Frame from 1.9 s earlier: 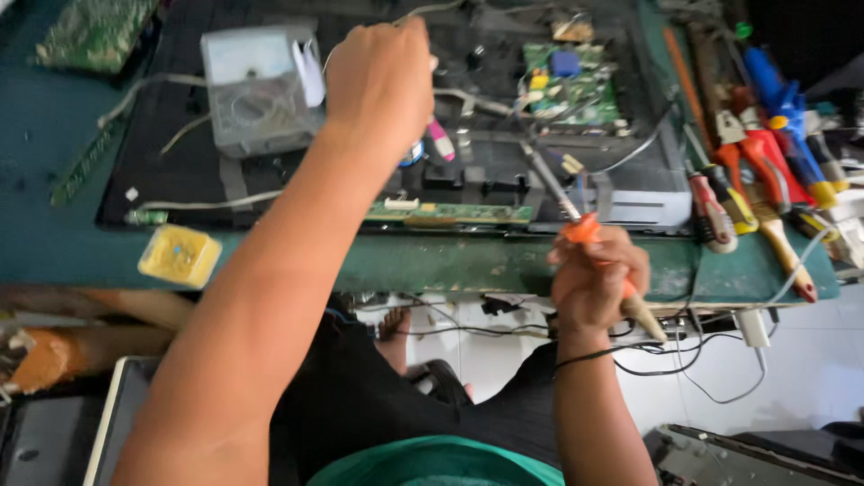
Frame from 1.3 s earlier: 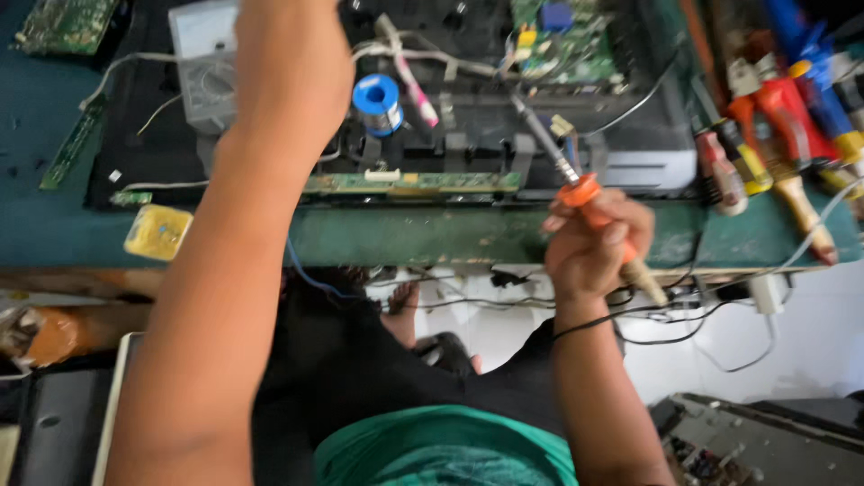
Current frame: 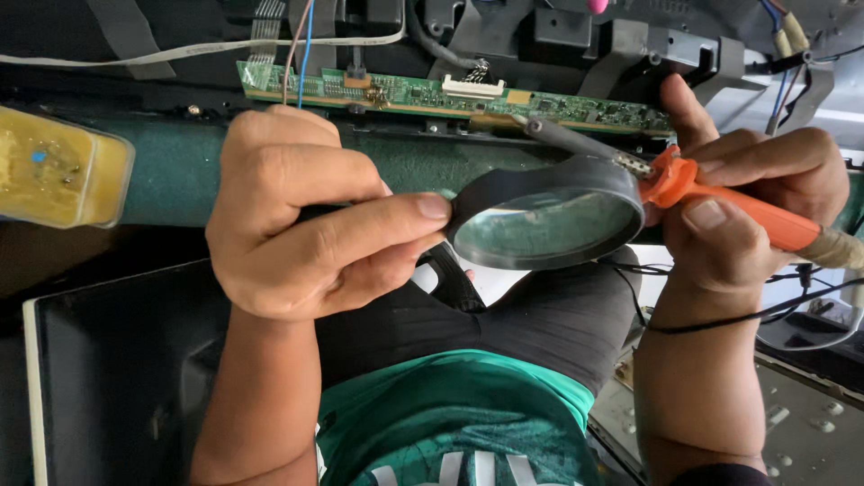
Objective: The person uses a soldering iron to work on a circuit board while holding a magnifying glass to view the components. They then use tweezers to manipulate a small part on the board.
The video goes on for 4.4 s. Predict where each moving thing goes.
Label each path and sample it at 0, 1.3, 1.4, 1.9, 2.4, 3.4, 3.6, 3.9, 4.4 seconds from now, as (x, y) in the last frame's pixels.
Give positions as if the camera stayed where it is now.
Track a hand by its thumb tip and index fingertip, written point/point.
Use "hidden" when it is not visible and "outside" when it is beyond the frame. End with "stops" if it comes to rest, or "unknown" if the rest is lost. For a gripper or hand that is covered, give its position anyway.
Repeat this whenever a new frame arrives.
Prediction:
orange-handled soldering iron: (675, 180) (666, 158) (668, 160) (666, 158) (662, 156) stops
black magnifying glass: (520, 219) (516, 212) (516, 212) (513, 205) (511, 204) stops
left hand: (412, 250)/(438, 214) (401, 253)/(438, 210) (401, 255)/(438, 207) (396, 244)/(437, 203) (397, 242)/(438, 200) (408, 232)/(438, 198) (406, 232)/(436, 198) (408, 222)/(436, 198) (406, 219)/(438, 196)
right hand: (703, 196)/(724, 182) (706, 176)/(719, 159) (708, 174)/(720, 159) (701, 174)/(718, 160) (693, 174)/(710, 156) (695, 172)/(704, 153) stops

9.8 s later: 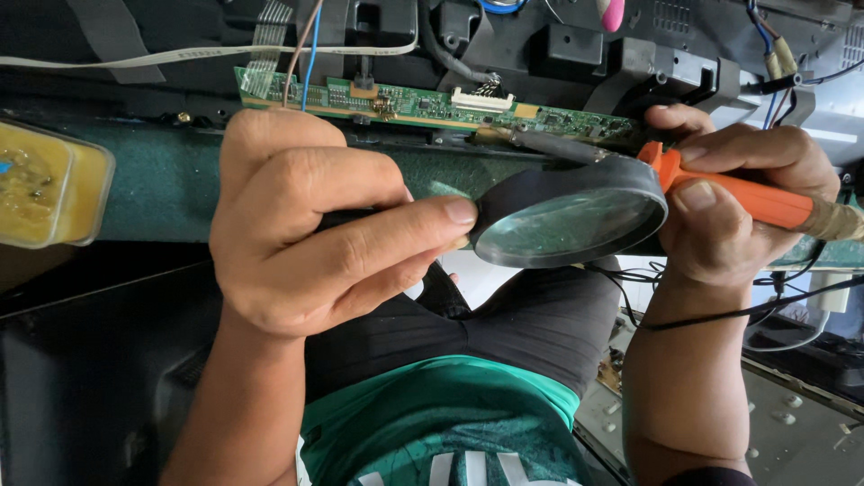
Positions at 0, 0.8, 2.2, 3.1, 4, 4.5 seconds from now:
left hand: (435, 233)/(466, 212) (428, 241)/(463, 217) (433, 208)/(463, 221) (439, 202)/(464, 224) (435, 197)/(463, 228) (432, 203)/(461, 225)

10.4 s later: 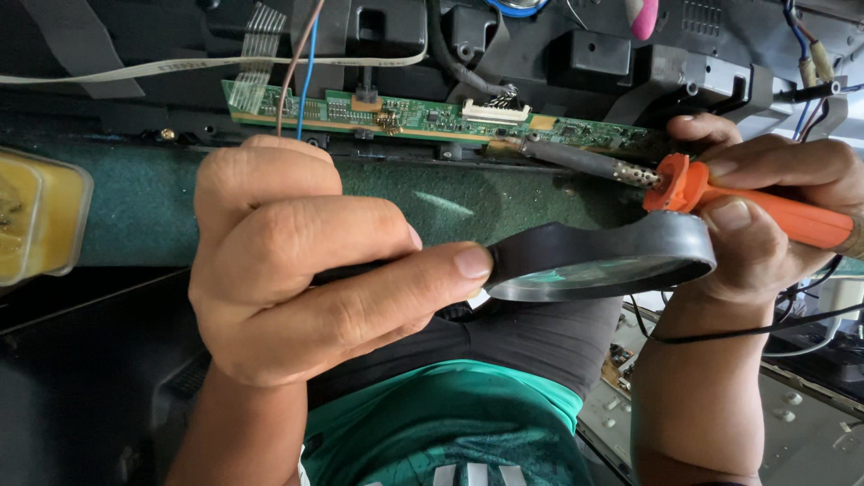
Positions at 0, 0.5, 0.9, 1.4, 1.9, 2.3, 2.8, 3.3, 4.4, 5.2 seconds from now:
left hand: (445, 238)/(479, 268) (446, 235)/(477, 271) (444, 235)/(479, 271) (454, 229)/(481, 263) (452, 221)/(484, 256) (458, 223)/(481, 255) stops
right hand: (726, 205)/(725, 187) (725, 204)/(729, 188) (724, 204)/(719, 186) (734, 218)/(741, 193) (736, 221)/(739, 192) (737, 215)/(739, 193) (738, 214)/(740, 190) stops

